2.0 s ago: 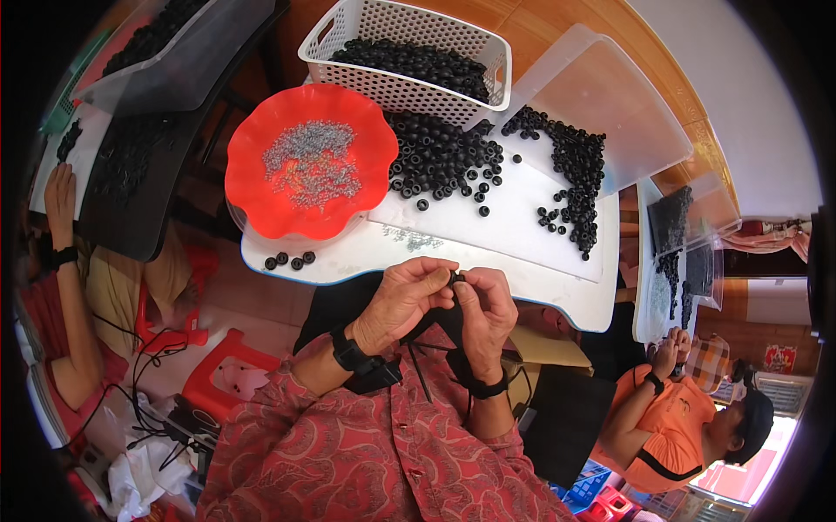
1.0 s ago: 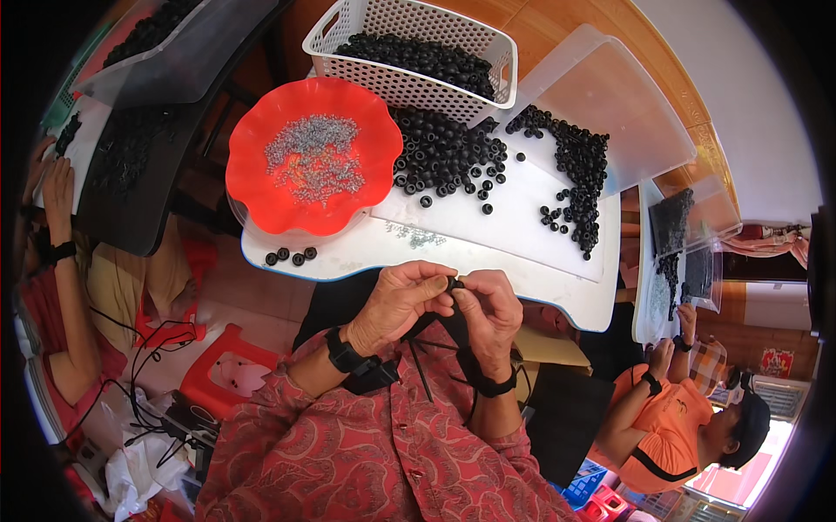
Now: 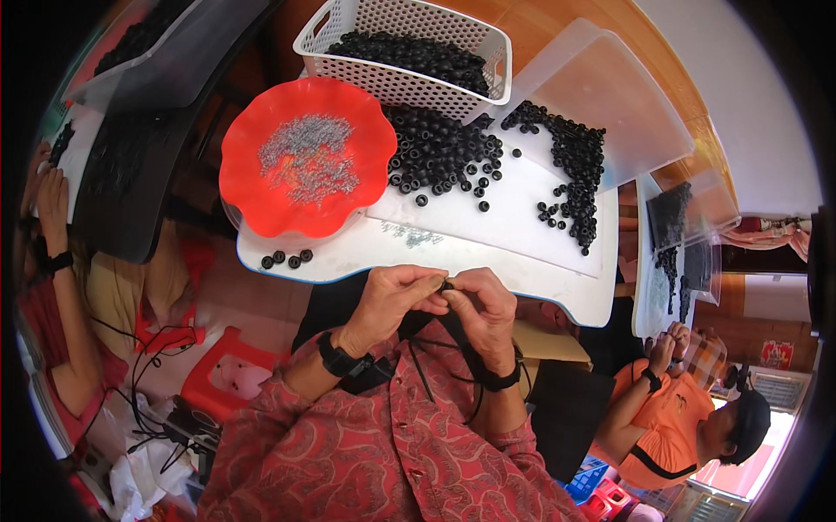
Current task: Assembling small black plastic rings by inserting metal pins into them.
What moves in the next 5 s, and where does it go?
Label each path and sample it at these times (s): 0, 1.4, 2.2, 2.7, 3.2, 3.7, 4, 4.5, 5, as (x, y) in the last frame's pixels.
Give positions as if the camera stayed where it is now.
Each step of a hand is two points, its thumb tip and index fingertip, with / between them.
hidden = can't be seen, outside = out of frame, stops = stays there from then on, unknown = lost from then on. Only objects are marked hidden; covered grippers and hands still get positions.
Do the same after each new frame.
black plastic ring: (445, 286) (422, 274) (438, 69) hidden hidden hidden hidden hidden hidden
left hand: (435, 279)/(447, 275) (412, 269)/(430, 261) (430, 54)/(439, 69) (439, 137)/(450, 137) (442, 258)/(445, 252) (434, 261)/(440, 256) (434, 262)/(440, 258) (440, 280)/(443, 277) (431, 252)/(430, 244)
right hand: (449, 291)/(455, 282) (442, 290)/(442, 273) (447, 292)/(447, 281) (470, 280)/(470, 270) (535, 234)/(540, 223) (534, 230)/(541, 214) (514, 222)/(515, 209) (488, 215)/(491, 210) (472, 248)/(476, 241)

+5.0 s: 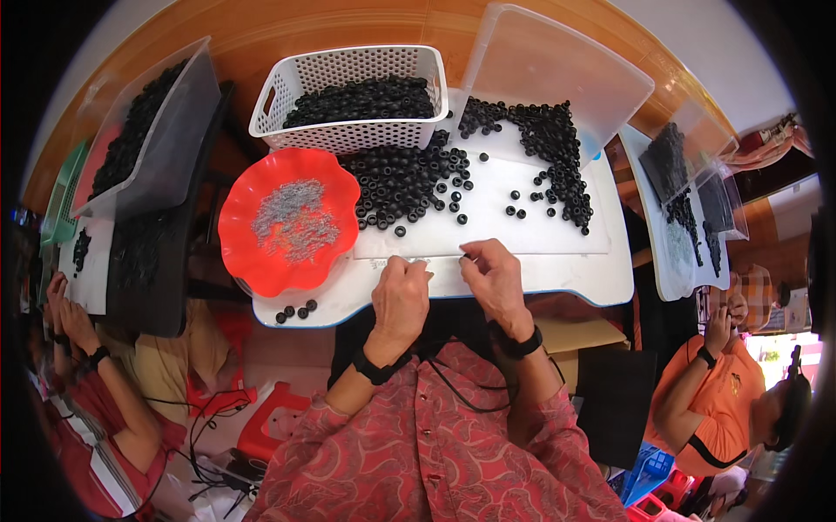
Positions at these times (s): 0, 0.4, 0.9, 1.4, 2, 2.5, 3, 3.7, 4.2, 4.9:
black plastic ring: (462, 219) (462, 219) (462, 219) (462, 219) (458, 241) (454, 261) (455, 271) (449, 278) stops
left hand: (427, 275)/(424, 268) (430, 280)/(425, 271) (437, 275)/(436, 273) (456, 229)/(453, 223) (464, 232)/(461, 223) (442, 258)/(454, 250) (442, 269)/(455, 260) (437, 273)/(452, 266) stops
right hand: (465, 261)/(468, 253) (456, 276)/(452, 268) (453, 278)/(450, 270) (475, 275)/(476, 272) (482, 276)/(483, 273) (478, 275)/(480, 271) (474, 275)/(476, 271) (465, 282)/(471, 272) stops

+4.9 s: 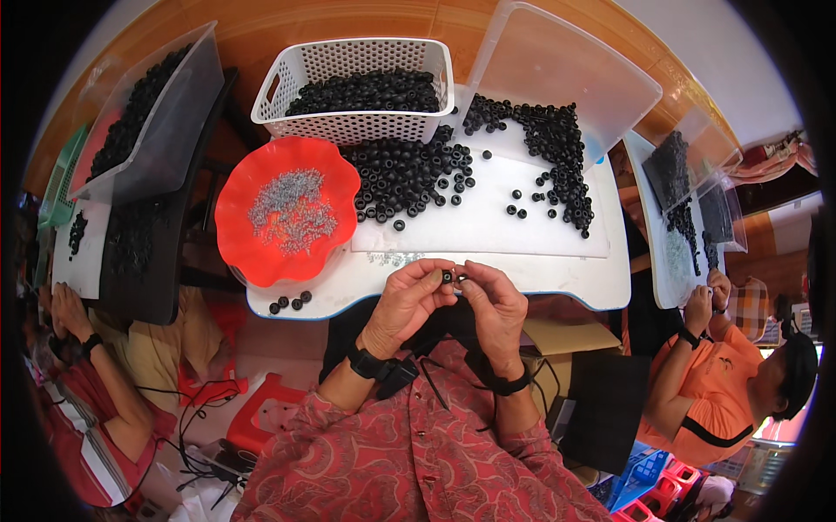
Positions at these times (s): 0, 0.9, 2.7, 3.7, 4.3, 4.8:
right hand: (465, 283)/(466, 264) (463, 284)/(462, 272) (463, 287)/(463, 274) (457, 286)/(463, 281) stops

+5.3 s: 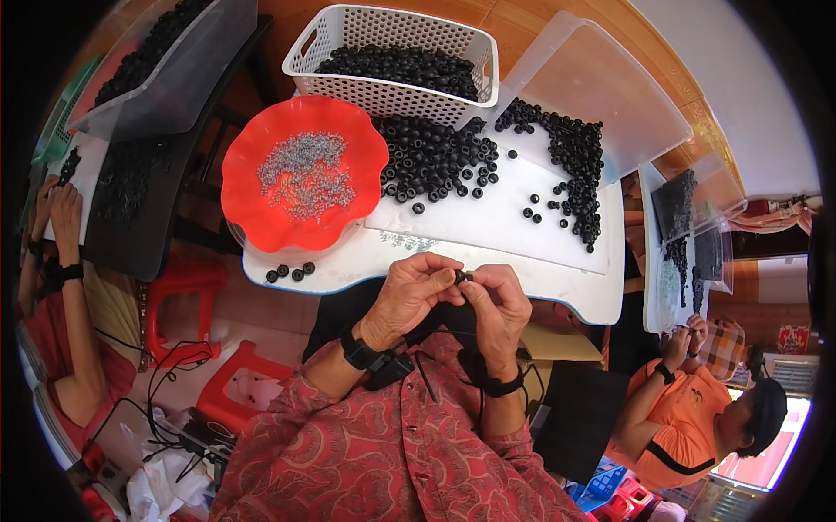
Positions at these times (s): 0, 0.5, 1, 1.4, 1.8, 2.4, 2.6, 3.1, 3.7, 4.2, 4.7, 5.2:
left hand: (447, 272)/(458, 262) (446, 276)/(459, 269) (445, 277)/(455, 267) (449, 286)/(455, 275) (453, 291)/(458, 282) (438, 275)/(458, 266) (432, 275)/(455, 267) (433, 275)/(453, 272) (432, 278)/(457, 269) (440, 275)/(451, 258) (440, 278)/(441, 274) (448, 281)/(456, 265)
right hand: (466, 282)/(473, 278) (467, 288)/(476, 282) (463, 288)/(469, 281) (457, 295)/(459, 285) (457, 298)/(461, 290) (473, 290)/(476, 281) (462, 287)/(467, 268) (418, 298)/(440, 256) (453, 301)/(462, 262) (458, 290)/(464, 266) (455, 293)/(462, 275) (454, 294)/(473, 262)

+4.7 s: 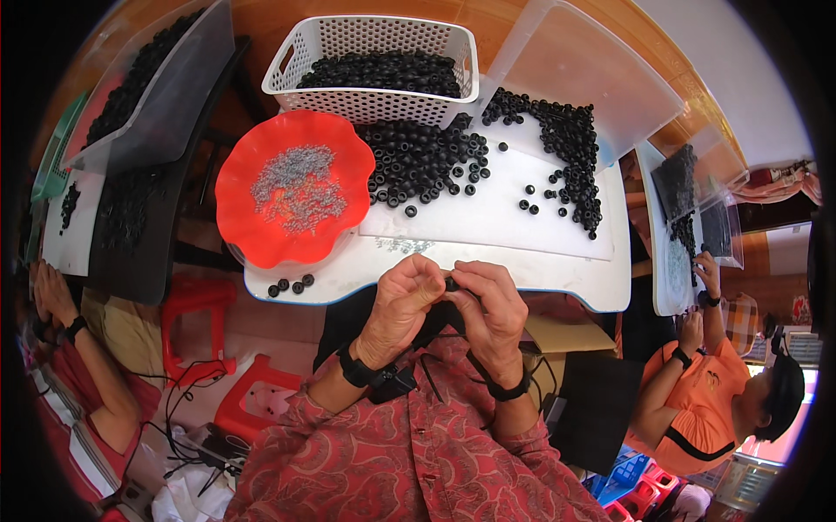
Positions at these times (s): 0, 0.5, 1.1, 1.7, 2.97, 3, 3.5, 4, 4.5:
black plastic ring: (451, 283) (453, 283) (452, 286) (444, 277) (451, 205) (446, 190) hidden hidden hidden
left hand: (436, 279)/(437, 275) (443, 282)/(451, 265) (444, 287)/(457, 274) (426, 273)/(452, 264) (445, 206)/(445, 193) (443, 191)/(442, 180) (405, 90)/(400, 86) (466, 235)/(460, 222) (468, 243)/(468, 234)
right hand: (454, 293)/(457, 275) (452, 295)/(468, 260) (422, 302)/(444, 259) (423, 302)/(450, 252) (471, 283)/(468, 276) (471, 283)/(468, 277) (473, 280)/(470, 274) (518, 230)/(532, 211) (519, 199)/(530, 191)

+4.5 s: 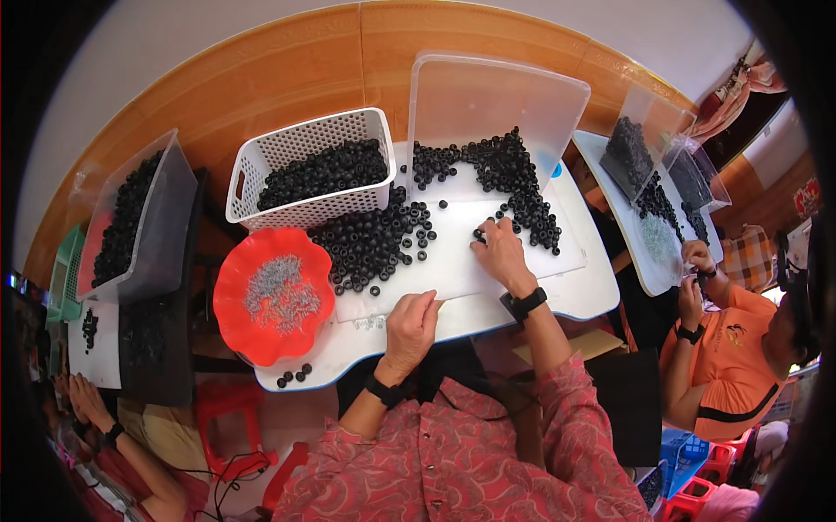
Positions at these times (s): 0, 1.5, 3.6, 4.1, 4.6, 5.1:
left hand: (435, 302)/(432, 294) (455, 324)/(454, 319) stops
right hand: (476, 244)/(485, 232) (482, 261)/(479, 254) (462, 243)/(466, 225) (457, 248)/(456, 226) (503, 224)/(497, 214) (487, 187)/(485, 176)

